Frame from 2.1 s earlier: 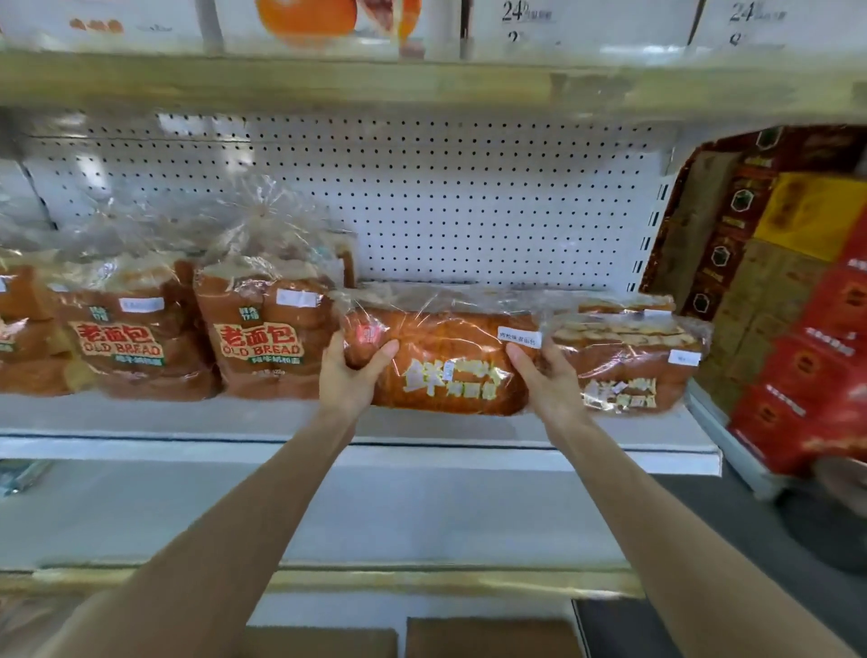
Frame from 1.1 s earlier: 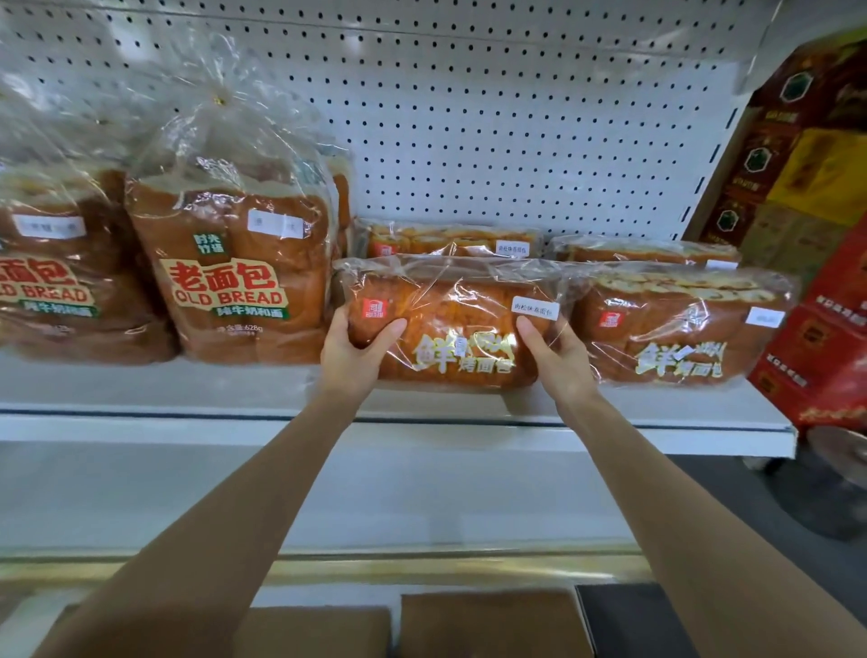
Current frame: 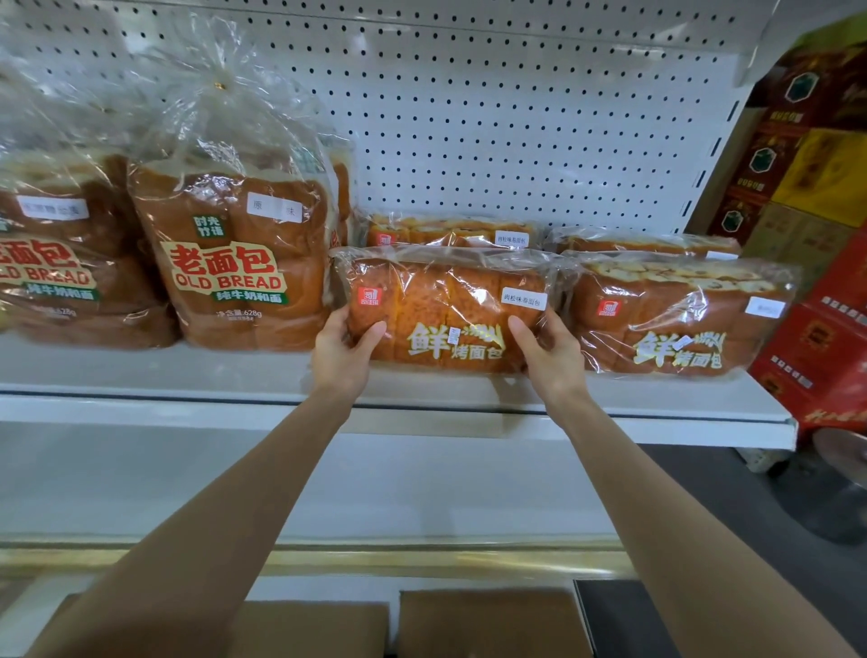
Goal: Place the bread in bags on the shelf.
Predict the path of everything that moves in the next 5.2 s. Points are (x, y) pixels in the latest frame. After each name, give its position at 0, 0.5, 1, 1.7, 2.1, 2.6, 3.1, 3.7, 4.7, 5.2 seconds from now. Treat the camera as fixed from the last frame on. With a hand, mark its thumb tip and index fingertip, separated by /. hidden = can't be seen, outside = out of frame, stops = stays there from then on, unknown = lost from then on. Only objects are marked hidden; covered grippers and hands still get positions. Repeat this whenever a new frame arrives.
orange-brown bread loaf in clear wrapper: (448, 311) (445, 304) (446, 302) (447, 301) (445, 298) (470, 303) stops
left hand: (382, 321)/(363, 302) (382, 312)/(363, 297) (382, 311)/(362, 298) (384, 311)/(361, 292) (398, 311)/(362, 286) (561, 364)/(481, 330) (612, 565)/(541, 524) outside outside outside
right hand: (509, 316)/(523, 299) (509, 306)/(518, 294) (506, 304)/(517, 295) (504, 306)/(517, 294) (514, 315)/(548, 298) (717, 354)/(707, 327) (694, 537)/(675, 509) outside outside outside

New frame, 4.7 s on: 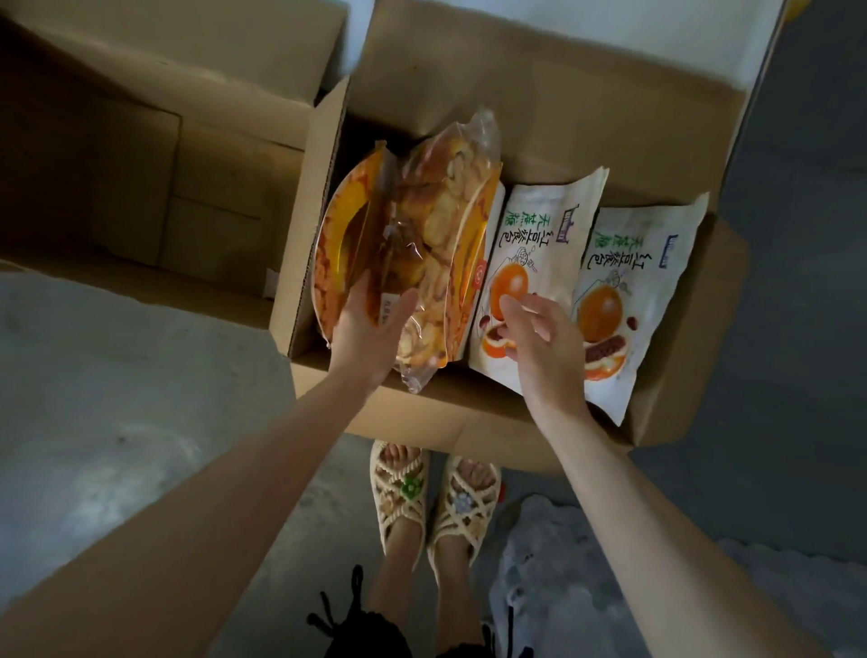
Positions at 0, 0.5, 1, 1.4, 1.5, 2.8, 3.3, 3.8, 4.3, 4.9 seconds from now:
red bean speckled bread in clear wrapper: (431, 251) (422, 251) (407, 266) (376, 375) hidden hidden hidden hidden hidden hidden
left hand: (413, 283)/(374, 260) (384, 276)/(394, 276) (366, 288)/(390, 306) (310, 342)/(355, 370) (239, 381)/(312, 431) unknown
right hand: (501, 293)/(507, 287) (476, 291)/(487, 292) (471, 278)/(484, 273) (403, 205)/(512, 217) unknown

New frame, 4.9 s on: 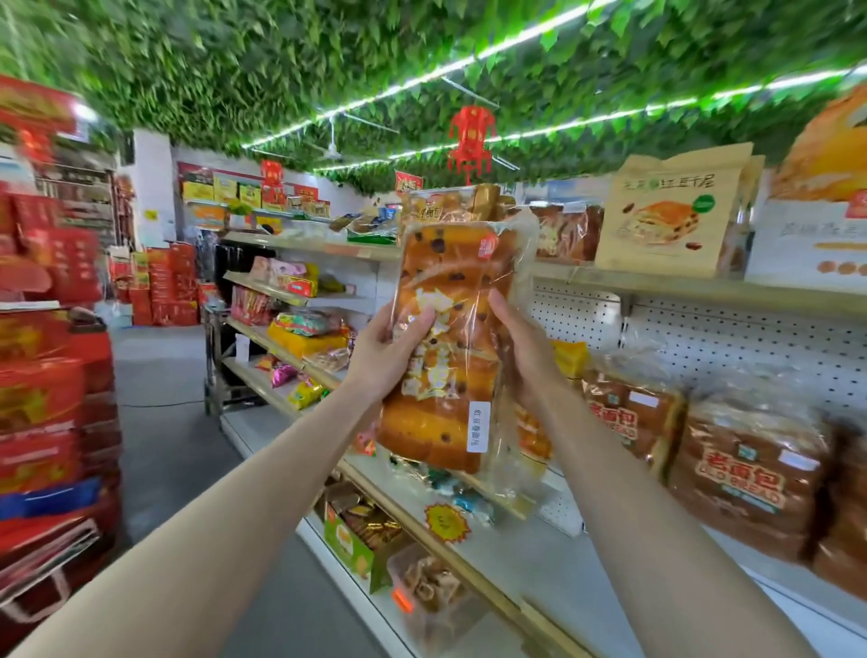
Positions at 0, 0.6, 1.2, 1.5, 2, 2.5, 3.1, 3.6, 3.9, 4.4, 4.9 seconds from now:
red bean speckled bread in clear wrapper: (452, 343) (408, 284) (436, 270) (463, 271) (464, 247) (460, 247) (465, 230) (472, 227) (475, 226) (483, 213) (504, 210)
left hand: (439, 308)/(430, 305) (397, 263)/(398, 263) (423, 248)/(436, 250) (451, 249)/(465, 249) (455, 228)/(452, 234) (442, 223)/(454, 220) (445, 208)/(448, 225) (435, 212)/(441, 223) (445, 221)/(444, 217) (455, 214)/(457, 210) (478, 212)/(475, 206)
right hand: (475, 292)/(473, 297) (420, 249)/(425, 262) (446, 237)/(459, 242) (468, 231)/(486, 240) (454, 248)/(502, 241) (455, 247)/(499, 231) (458, 231)/(547, 244) (479, 217)/(555, 225) (491, 210)/(541, 213) (500, 210)/(532, 193) (512, 201)/(555, 187)

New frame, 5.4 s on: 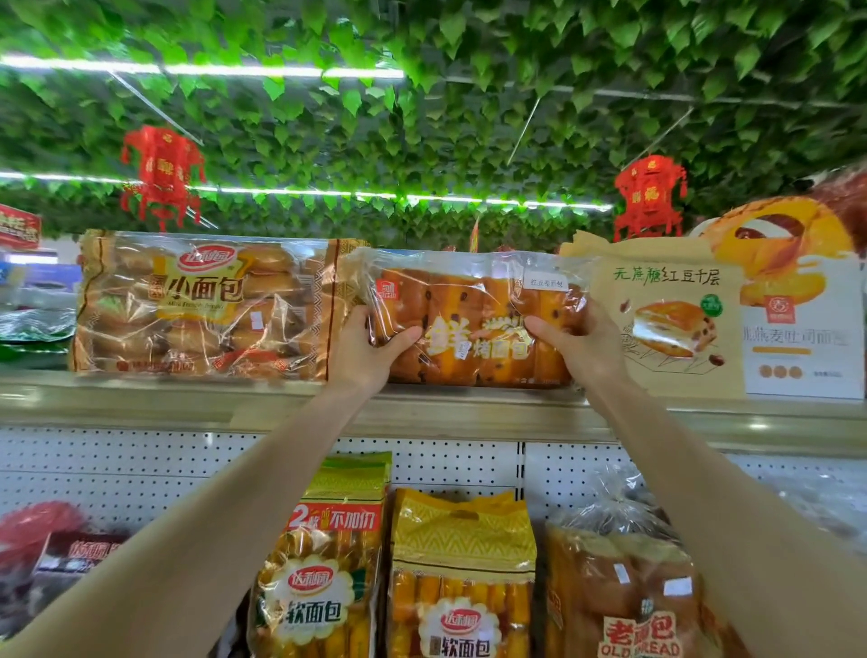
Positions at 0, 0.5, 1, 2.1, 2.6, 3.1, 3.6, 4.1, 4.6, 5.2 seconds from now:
left hand: (420, 326)/(389, 310) (419, 344)/(386, 333) (414, 346)/(355, 291) (422, 353)/(385, 284) (423, 352)/(390, 289) (422, 353)/(391, 295) (424, 346)/(389, 288) (475, 330)/(446, 314) outside unknown
right hand: (523, 317)/(549, 298) (521, 332)/(546, 316) (524, 343)/(586, 293) (524, 358)/(565, 291) (519, 359)/(556, 295) (519, 357)/(554, 297) (519, 349)/(559, 295) (589, 336)/(619, 314) outside unknown

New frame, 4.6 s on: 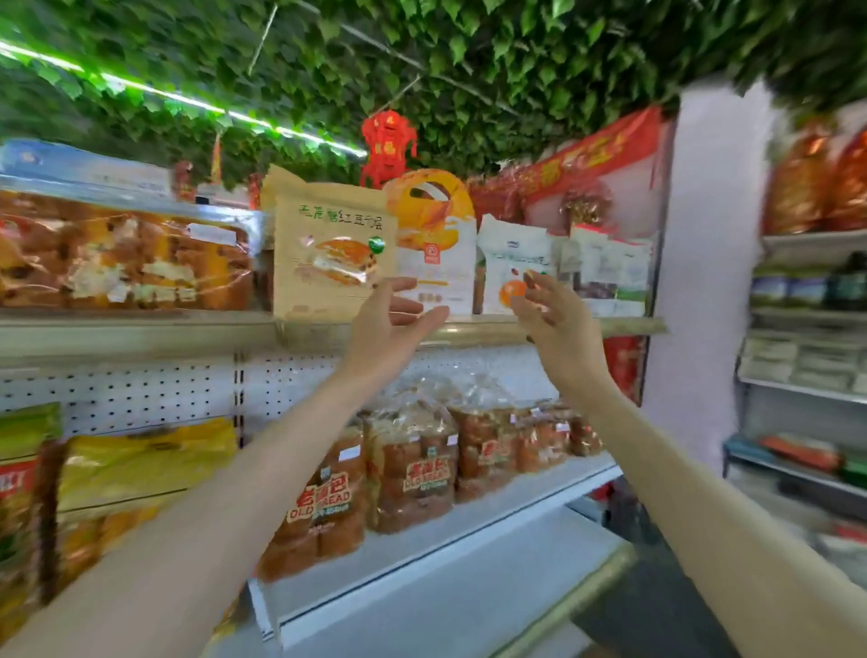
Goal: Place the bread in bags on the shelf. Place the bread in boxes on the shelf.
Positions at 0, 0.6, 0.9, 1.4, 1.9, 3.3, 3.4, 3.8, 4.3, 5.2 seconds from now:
white bag of red bean buns: hidden outside outside outside outside outside outside outside outside (679, 637)
left hand: (447, 300)/(420, 275) outside outside outside/(865, 425) (737, 492)/(719, 485) outside outside outside outside (683, 618)/(673, 624)
right hand: (514, 290)/(529, 270) outside outside outside (754, 477)/(744, 474) outside outside outside outside (685, 607)/(690, 613)

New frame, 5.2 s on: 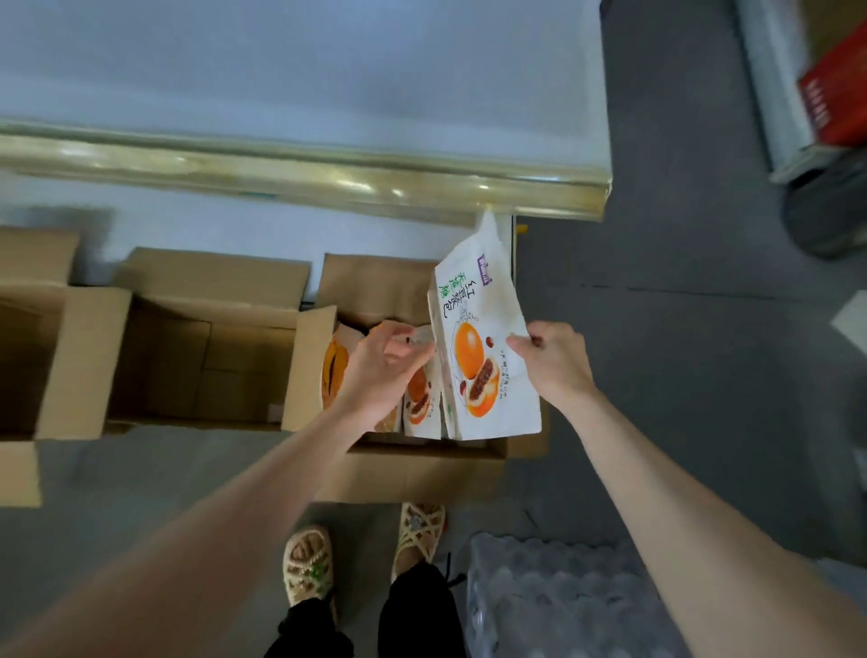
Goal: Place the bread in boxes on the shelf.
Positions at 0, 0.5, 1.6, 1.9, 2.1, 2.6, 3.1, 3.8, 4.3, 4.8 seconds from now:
white bag of red bean buns: (484, 342) (328, 346) hidden hidden hidden hidden hidden hidden hidden hidden
left hand: (433, 336)/(419, 325) outside unknown
right hand: (507, 329)/(506, 341) (289, 268)/(330, 328) unknown

